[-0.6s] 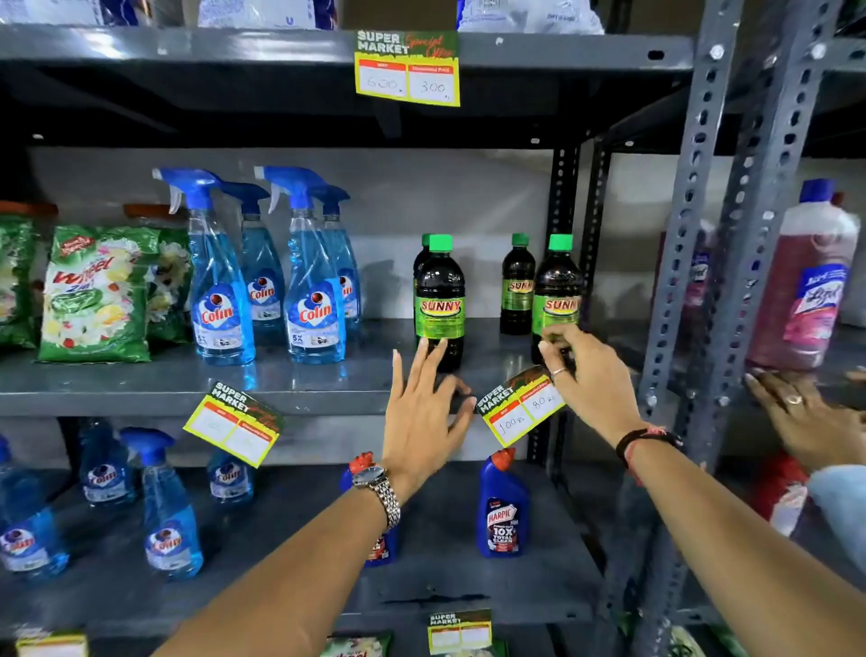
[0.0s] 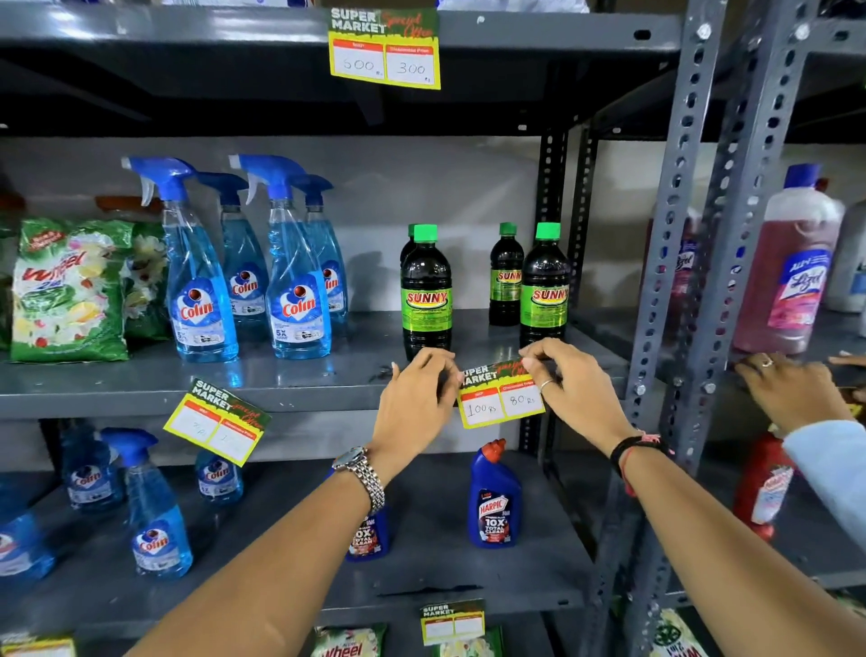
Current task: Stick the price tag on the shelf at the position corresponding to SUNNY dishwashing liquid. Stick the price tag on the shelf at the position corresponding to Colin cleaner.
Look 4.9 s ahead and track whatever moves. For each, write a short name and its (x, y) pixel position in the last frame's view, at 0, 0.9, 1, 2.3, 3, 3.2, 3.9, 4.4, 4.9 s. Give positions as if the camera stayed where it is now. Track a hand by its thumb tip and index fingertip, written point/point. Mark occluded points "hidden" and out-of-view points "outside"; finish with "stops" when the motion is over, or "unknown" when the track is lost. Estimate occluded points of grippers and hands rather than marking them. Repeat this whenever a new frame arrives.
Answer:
yellow price tag marked 100/80: (499, 394) (499, 411) (500, 411) (512, 410) stops
yellow price tag with faint writing: (216, 421) (216, 421) (216, 421) (206, 428) (204, 423) (207, 433) (200, 417) (193, 418) (192, 419)
left hand: (458, 375)/(454, 378) (464, 385)/(459, 390) (464, 385)/(458, 388) (206, 378)/(211, 369) (185, 382)/(189, 386) (186, 403)/(188, 406) (184, 403)/(183, 401) (199, 395)/(191, 368) (190, 401)/(194, 377)
right hand: (529, 360)/(525, 362) (539, 392)/(536, 397) (536, 391)/(537, 395) (402, 396)/(391, 373) (281, 416)/(278, 409) (281, 411)/(275, 408) (271, 391)/(281, 393) (247, 396)/(283, 384) (249, 391)/(283, 374)

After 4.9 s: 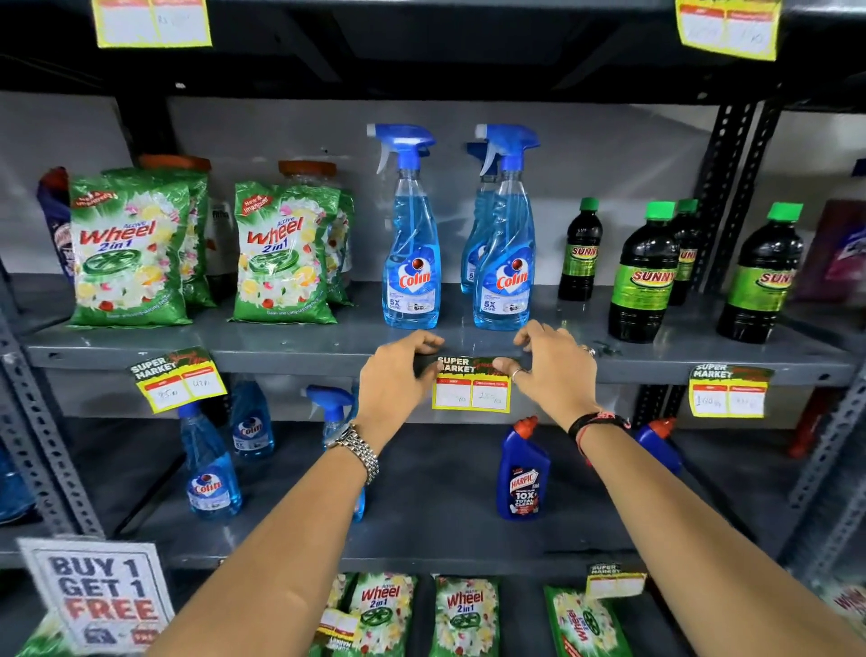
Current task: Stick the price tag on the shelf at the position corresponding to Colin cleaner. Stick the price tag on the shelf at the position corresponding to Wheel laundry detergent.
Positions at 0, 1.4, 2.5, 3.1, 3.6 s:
yellow price tag with faint writing: (472, 385) (372, 384) stops
left hand: (435, 366)/(438, 344) (131, 358)/(138, 363) (141, 355)/(134, 362) (145, 345)/(127, 360) (151, 347)/(105, 361)
right hand: (494, 360)/(521, 345) (194, 350)/(196, 350) (200, 359)/(200, 360) (197, 358)/(205, 347) (185, 352)/(204, 345)

